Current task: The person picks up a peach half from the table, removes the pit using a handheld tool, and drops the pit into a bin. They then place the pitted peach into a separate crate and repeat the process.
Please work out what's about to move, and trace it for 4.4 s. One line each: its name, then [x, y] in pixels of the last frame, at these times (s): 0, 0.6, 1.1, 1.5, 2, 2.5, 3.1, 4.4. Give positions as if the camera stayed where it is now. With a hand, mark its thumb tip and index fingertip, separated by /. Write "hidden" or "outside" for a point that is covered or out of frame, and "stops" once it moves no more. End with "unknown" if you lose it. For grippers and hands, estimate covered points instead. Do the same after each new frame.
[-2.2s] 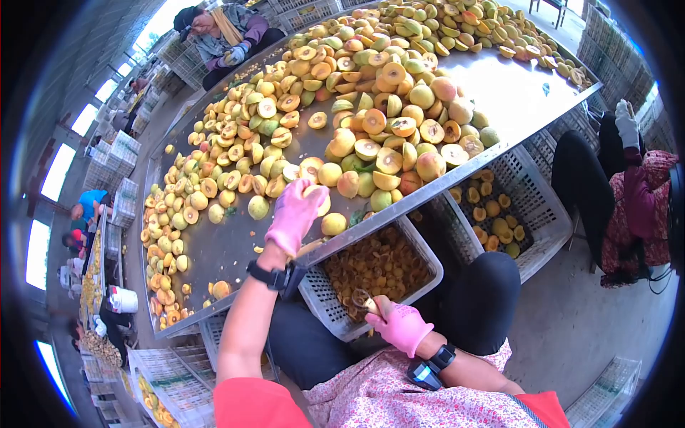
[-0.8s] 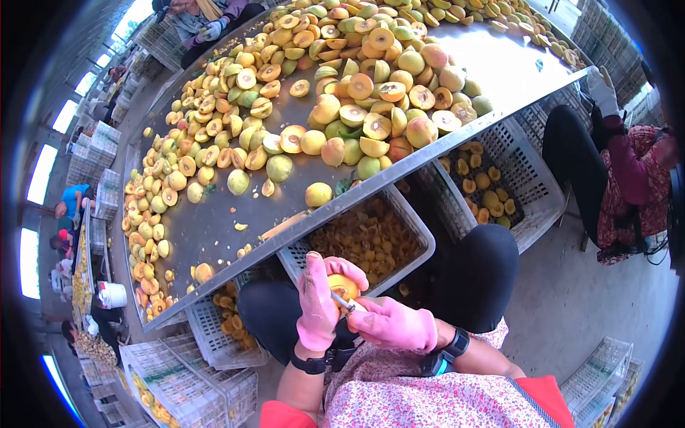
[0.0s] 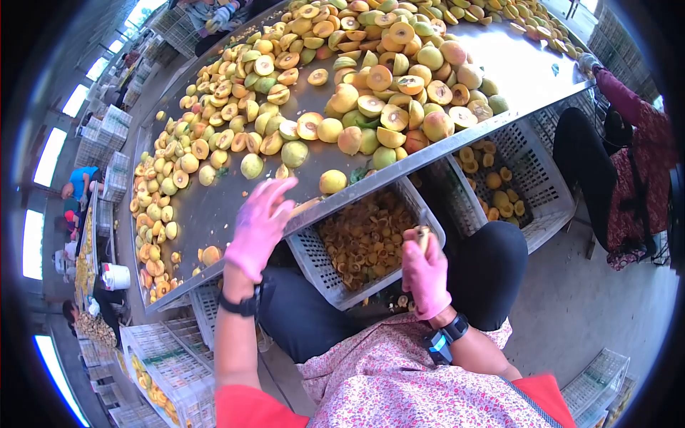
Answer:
metal loop pitting tool: [423, 238] [381, 255] [353, 277] [356, 283] [362, 290] [347, 301] [350, 303] [352, 306]
yellow peach half: [333, 182] [307, 207] [338, 268] [341, 275] [350, 281] [331, 288] [332, 291] [337, 299]
left hand: [288, 207]/[292, 191] [286, 186]/[318, 188] [303, 250]/[347, 250] [308, 257]/[347, 260] [351, 262]/[352, 274] [307, 271]/[336, 272] [311, 285]/[338, 276] [325, 288]/[343, 276]
right hand: [406, 245]/[404, 239] [378, 271]/[380, 258] [352, 296]/[363, 282] [356, 301]/[374, 293] [361, 306]/[380, 299] [344, 315]/[356, 311] [346, 318]/[354, 317] [349, 322]/[351, 289]

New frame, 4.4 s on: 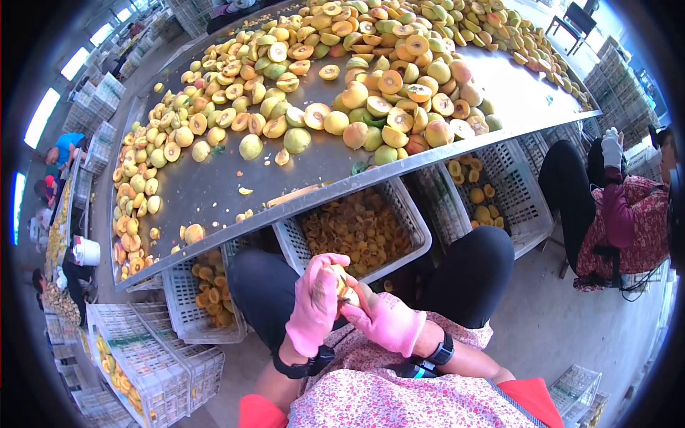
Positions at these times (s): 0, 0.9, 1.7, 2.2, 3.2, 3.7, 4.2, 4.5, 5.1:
metal loop pitting tool: [347, 293] [341, 303] [334, 307] [336, 309] [330, 308] [333, 310] [333, 311] [333, 308] [332, 355]
yellow peach half: [338, 281] [329, 288] [325, 291] [327, 295] [323, 296] [325, 299] [324, 296] [321, 295] [320, 291]
left hand: [329, 268]/[342, 261] [306, 276]/[332, 276] [296, 264]/[336, 284] [290, 265]/[340, 285] [286, 260]/[326, 289] [290, 264]/[324, 291] [281, 265]/[323, 287] [279, 261]/[321, 285] [277, 258]/[321, 279]
right hand: [345, 309]/[346, 276] [341, 313]/[345, 321] [332, 317]/[336, 329] [334, 319]/[340, 327] [331, 318]/[341, 332] [332, 321]/[342, 335] [331, 322]/[334, 331] [333, 319]/[345, 335] [337, 367]/[337, 354]

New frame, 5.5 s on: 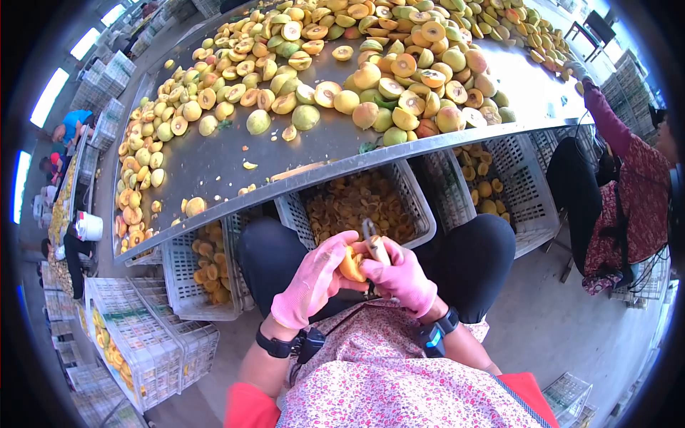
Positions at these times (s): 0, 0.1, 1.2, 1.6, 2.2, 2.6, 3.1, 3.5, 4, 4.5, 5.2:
metal loop pitting tool: [375, 243] [380, 243] [411, 234] [396, 230] [379, 236] [365, 244] [360, 261] [359, 270] [349, 280] [333, 295] [350, 302]
yellow peach half: [352, 263] [357, 265] [314, 270] hidden hidden hidden hidden hidden hidden hidden hidden
green-yellow peach half: [306, 118] [306, 118] [306, 118] [306, 118] [314, 106] [354, 226] [358, 247] [361, 249] [350, 265] [331, 276] [330, 252]
left hand: [336, 240]/[362, 240] [343, 240]/[364, 241] [281, 243]/[318, 246] [205, 203]/[203, 193] [320, 112]/[319, 103] [314, 208]/[351, 197] [344, 245]/[354, 219] [344, 250]/[358, 225] [321, 233]/[359, 243] [282, 253]/[341, 257] [281, 222]/[337, 230]
right hand: [363, 264]/[357, 249] [370, 261]/[361, 254] [388, 246]/[394, 232] [388, 242]/[384, 236] [377, 248]/[376, 237] [362, 263]/[371, 256] [357, 280]/[359, 263] [358, 286]/[353, 279] [351, 293]/[355, 292] [339, 306]/[339, 311] [362, 304]/[356, 333]

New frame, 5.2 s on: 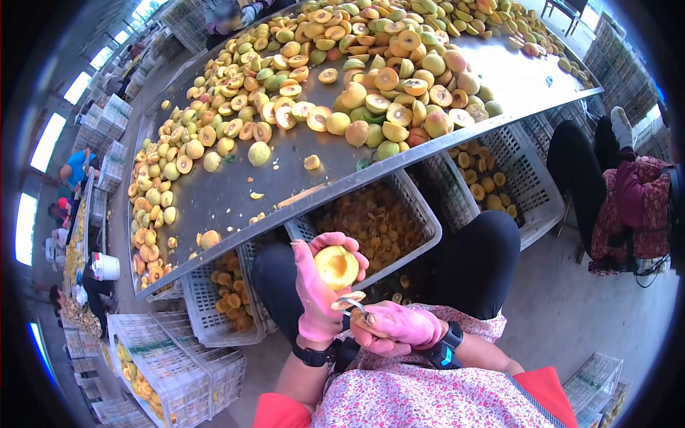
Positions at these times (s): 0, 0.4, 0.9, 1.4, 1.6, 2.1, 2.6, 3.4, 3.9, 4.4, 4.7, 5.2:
metal loop pitting tool: [361, 310] [385, 270] [370, 265] [359, 261] [359, 267] [368, 274] [360, 283] [351, 298] [349, 298] [385, 262] [380, 256] [376, 255]
pale yellow peach half: [259, 154] [259, 154] [259, 150] [303, 218] [346, 254] [359, 267] [355, 273] [340, 282] [335, 274] [233, 294] hidden hidden
left hand: [289, 244]/[341, 246] [210, 269]/[212, 260] [268, 153]/[255, 147] [288, 230]/[305, 191] [316, 246]/[340, 226] [342, 269]/[350, 238] [346, 277]/[347, 246] [330, 285]/[335, 264] [315, 276]/[333, 256] [218, 290]/[220, 277] [238, 208]/[229, 196] [322, 135]/[314, 122]
right hand: [371, 310]/[370, 339] [381, 279]/[390, 262] [374, 277]/[380, 270] [358, 274]/[363, 267] [357, 284]/[367, 269] [365, 292]/[381, 282] [360, 298]/[371, 289] [348, 312]/[349, 303] [356, 308]/[355, 327] [387, 277]/[392, 250] [383, 269]/[393, 236] [378, 267]/[383, 249]

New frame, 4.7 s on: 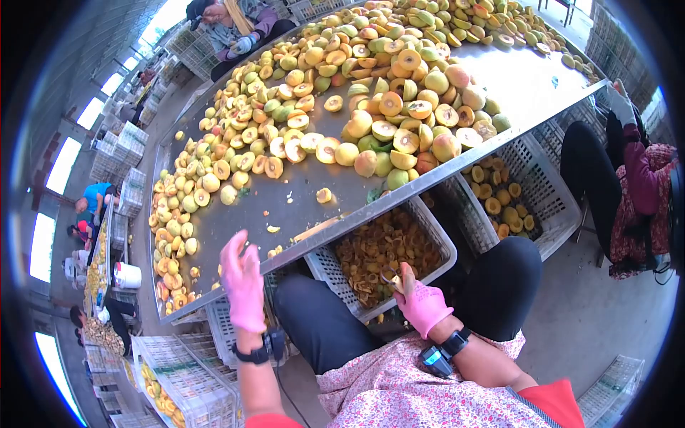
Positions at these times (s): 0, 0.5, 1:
metal loop pitting tool: [395, 284] [390, 284] [358, 283]
orange-yellow peach half: [327, 150] [327, 159] [342, 271]
left hand: [253, 248]/[244, 235] [332, 166]/[324, 153] [312, 253]/[340, 248]
right hand: [398, 295]/[407, 263] [392, 296]/[396, 278] [359, 301]/[374, 289]

